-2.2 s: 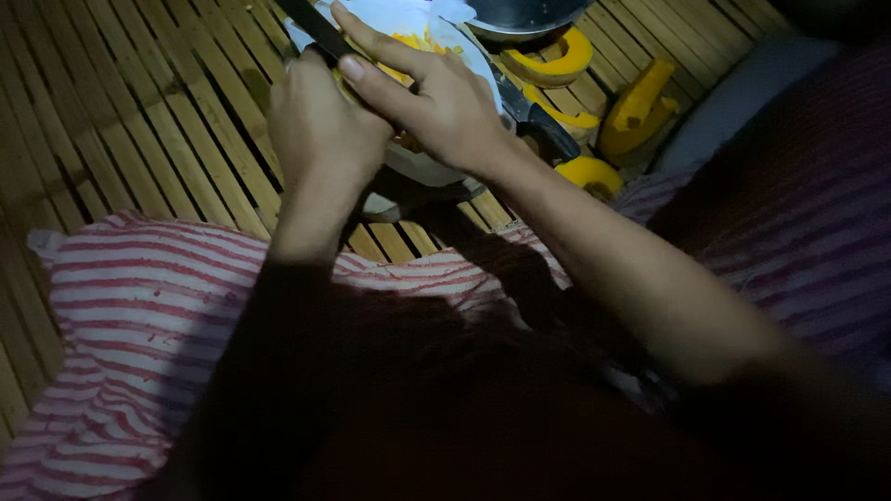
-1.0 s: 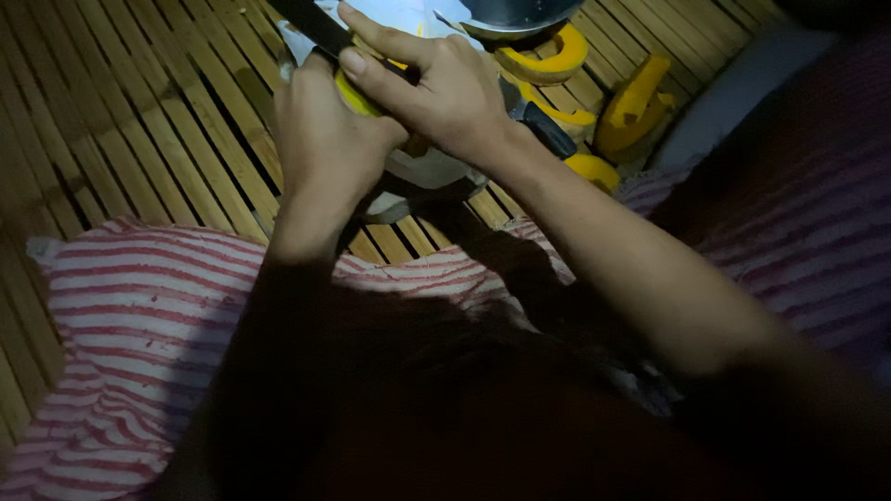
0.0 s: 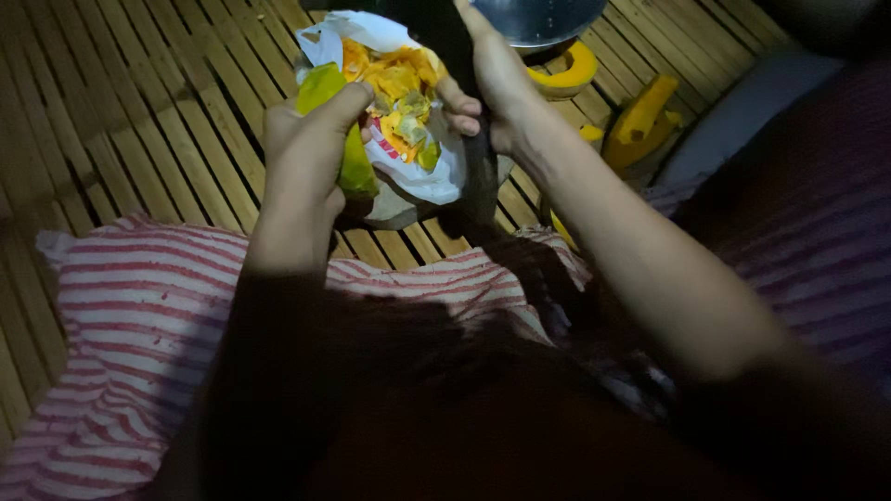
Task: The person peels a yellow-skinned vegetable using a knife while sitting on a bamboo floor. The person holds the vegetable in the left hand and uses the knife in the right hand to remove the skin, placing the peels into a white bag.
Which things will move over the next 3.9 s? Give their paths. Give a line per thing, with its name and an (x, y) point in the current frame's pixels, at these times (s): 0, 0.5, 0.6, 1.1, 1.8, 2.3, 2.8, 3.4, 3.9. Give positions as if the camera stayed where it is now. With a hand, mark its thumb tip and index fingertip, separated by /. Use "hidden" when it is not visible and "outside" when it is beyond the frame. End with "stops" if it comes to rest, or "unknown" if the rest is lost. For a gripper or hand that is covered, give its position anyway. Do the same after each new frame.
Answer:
curved yellow squash slice: (331, 109) (334, 108) (333, 107) (313, 74) (311, 73) (322, 90) (338, 97) (353, 108) (363, 98)
large curved dark knife: (439, 28) (411, 36) (412, 38) (341, 38) (348, 60) (334, 59) (337, 50) (340, 51) (347, 27)
left hand: (362, 92)/(365, 92) (370, 99)/(368, 91) (371, 100)/(368, 90) (356, 92)/(344, 71) (369, 107)/(348, 61) (380, 122)/(354, 85) (398, 113)/(360, 80) (408, 126)/(373, 93) (398, 108)/(356, 67)
right hand: (457, 2)/(433, 69) (444, 7)/(422, 103) (449, 8)/(415, 90) (380, 58)/(363, 39) (378, 110)/(377, 4) (370, 112)/(364, 27) (361, 90)/(359, 19) (374, 94)/(360, 27) (372, 57)/(348, 17)

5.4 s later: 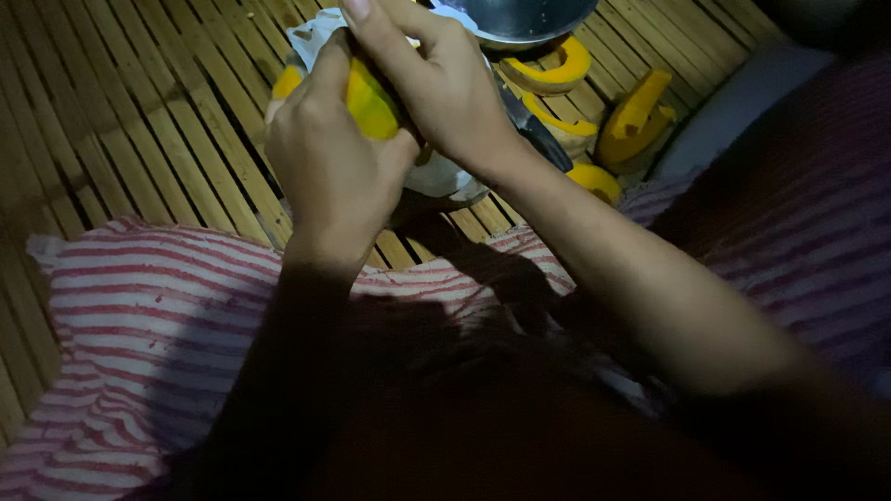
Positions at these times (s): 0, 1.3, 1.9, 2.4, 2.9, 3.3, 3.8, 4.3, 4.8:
curved yellow squash slice: (369, 100) (291, 120) (289, 124) (395, 151) (416, 152) (436, 164) (452, 246) (426, 203) (380, 82)
large curved dark knife: hidden (386, 31) (444, 27) (488, 47) (530, 70) (511, 69) (401, 11) (454, 20) (536, 71)
white plastic bag of peels: (418, 125) (418, 125) (418, 125) (418, 125) (418, 125) (418, 125) (418, 125) (418, 125) (401, 118)
left hand: (410, 118)/(356, 29) (263, 33)/(273, 41) (233, 33)/(257, 47) (370, 80)/(422, 79) (391, 92)/(427, 95) (428, 102)/(460, 112) (486, 211)/(487, 223) (454, 163)/(479, 145) (311, 37)/(341, 32)
right hand: (364, 11)/(363, 63) (431, 28)/(399, 40) (457, 9)/(449, 82) (474, 23)/(454, 57) (502, 13)/outside outside (444, 28)/outside (515, 52)/(504, 35) outside

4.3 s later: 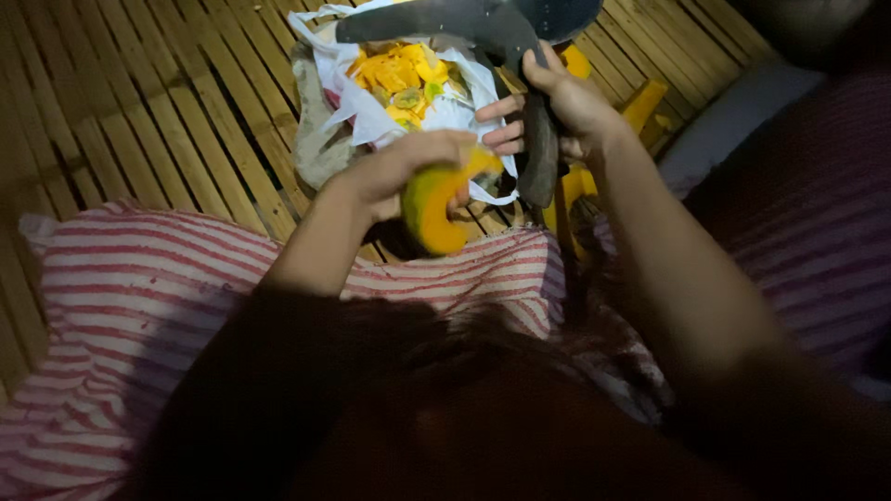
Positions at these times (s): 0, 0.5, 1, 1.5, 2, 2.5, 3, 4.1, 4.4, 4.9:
curved yellow squash slice: (434, 198) (395, 76) (362, 68) (406, 52) (434, 64) (365, 74) (370, 90) (375, 101) (379, 103) (369, 102)
large curved dark knife: (471, 19) (549, 75) (552, 37) (504, 45) (505, 70) (490, 15) (369, 48) (379, 61) (364, 49) (357, 53)
white plastic bag of peels: (404, 92) (422, 110) (434, 88) stops
left hand: (465, 159)/(489, 144) (330, 27)/(360, 24) (290, 51)/(316, 34) (315, 5)/outside (444, 123)/(414, 61) (390, 28)/(401, 48) (366, 74)/(371, 58) (372, 81)/(370, 55) (388, 78)/(370, 82) (398, 87)/(386, 83)
right hand: (530, 54)/(518, 38) outside outside outside/(479, 6) outside/(472, 11) (483, 18)/outside (430, 91)/(403, 39) (411, 108)/(399, 18) (399, 107)/(406, 5) (395, 119)/(395, 24)

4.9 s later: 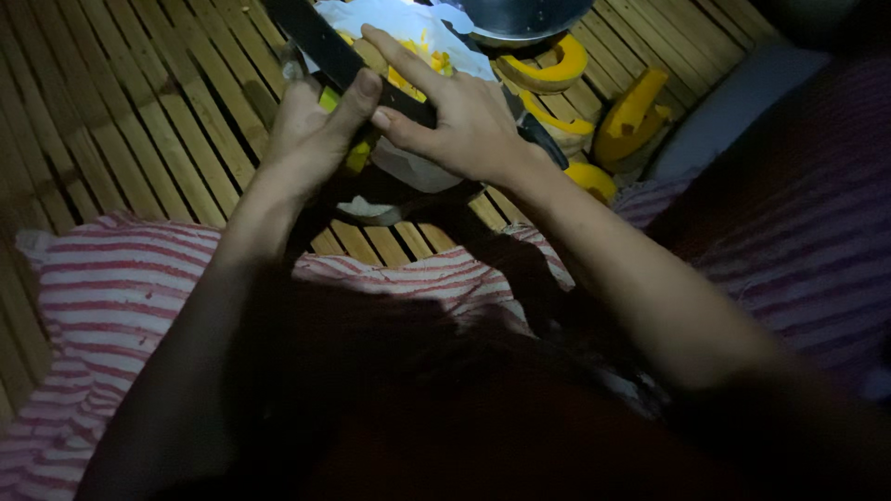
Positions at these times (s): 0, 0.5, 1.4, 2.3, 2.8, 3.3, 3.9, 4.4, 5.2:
curved yellow squash slice: (348, 109) (348, 93) (390, 92) (333, 103) (330, 112) (330, 115) (323, 108) (363, 102) (341, 83)
large curved dark knife: (334, 58) (349, 36) hidden (342, 56) (344, 62) (337, 54) (357, 61) (378, 37) (367, 43)
left hand: (374, 93)/(367, 87) (373, 80)/(381, 87) (365, 65)/(380, 101) (271, 28)/(335, 22) (275, 25)/(334, 4) (266, 40)/(326, 14) (302, 21)/(353, 67) (352, 39)/(390, 88) (392, 84)/(379, 108)
right hand: (375, 125)/(371, 27) (381, 85)/(375, 13) (444, 17)/(459, 64) (376, 98)/(364, 16) (381, 111)/(363, 19) (369, 104)/(350, 20) (383, 99)/(374, 26) (414, 49)/outside (397, 78)/(388, 27)

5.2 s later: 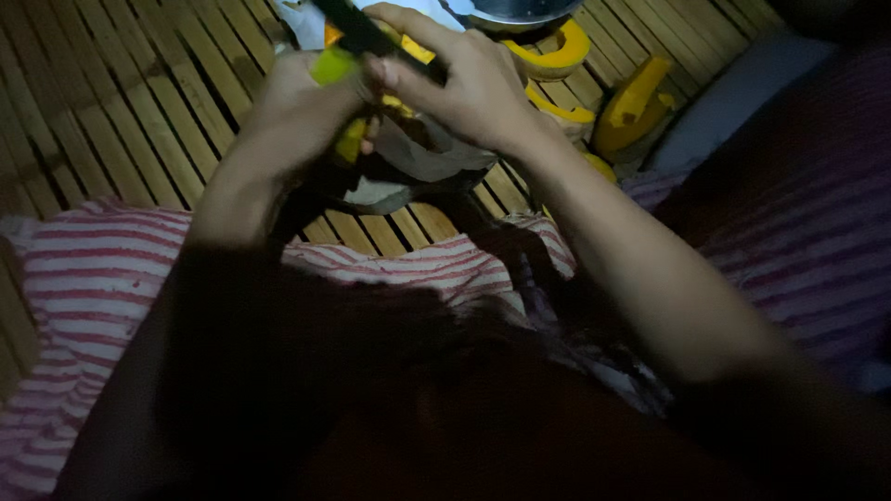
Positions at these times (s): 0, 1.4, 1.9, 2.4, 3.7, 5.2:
curved yellow squash slice: (338, 72) (357, 80) (373, 99) (389, 88) (387, 112) (382, 92)
large curved dark knife: (365, 31) (354, 16) (370, 20) (468, 13) (355, 29) hidden
left hand: (390, 72)/(377, 98) (401, 110)/(367, 74) (408, 120)/(364, 69) (421, 126)/(386, 78) (411, 138)/(366, 83) (415, 139)/(361, 63)
right hand: (396, 67)/(386, 15) (373, 48)/outside (373, 41)/outside outside/(488, 34) (377, 77)/(378, 3) (384, 9)/(395, 66)

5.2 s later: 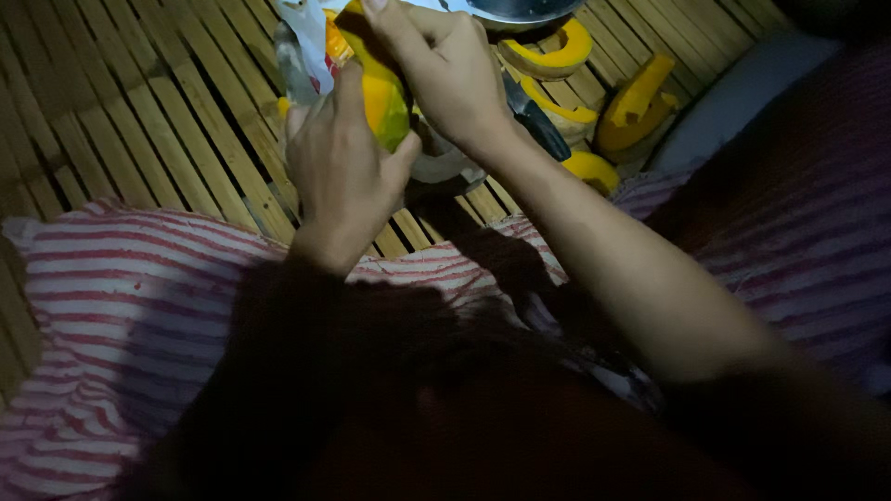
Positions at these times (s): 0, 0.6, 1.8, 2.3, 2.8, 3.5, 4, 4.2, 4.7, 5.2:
curved yellow squash slice: (381, 92) (316, 64) (350, 58) (344, 95) (351, 49) (375, 56) (380, 54) (378, 82) (352, 73) (350, 72)
large curved dark knife: hidden (390, 12) (327, 25) (328, 26) (361, 13) (378, 17) (390, 20) (361, 15) (401, 8) (346, 14)
left hand: (414, 138)/(360, 63) (364, 76)/(351, 43) (382, 75)/(379, 53) (381, 88)/(371, 58) (388, 80)/(385, 54) (405, 65)/(368, 3) (406, 81)/(359, 17) (406, 103)/(370, 66) (375, 118)/(348, 72) (379, 101)/(354, 68)
right hand: (382, 9)/(394, 66) (437, 9)/outside (373, 87)/outside (375, 79)/outside (378, 53)/outside unknown

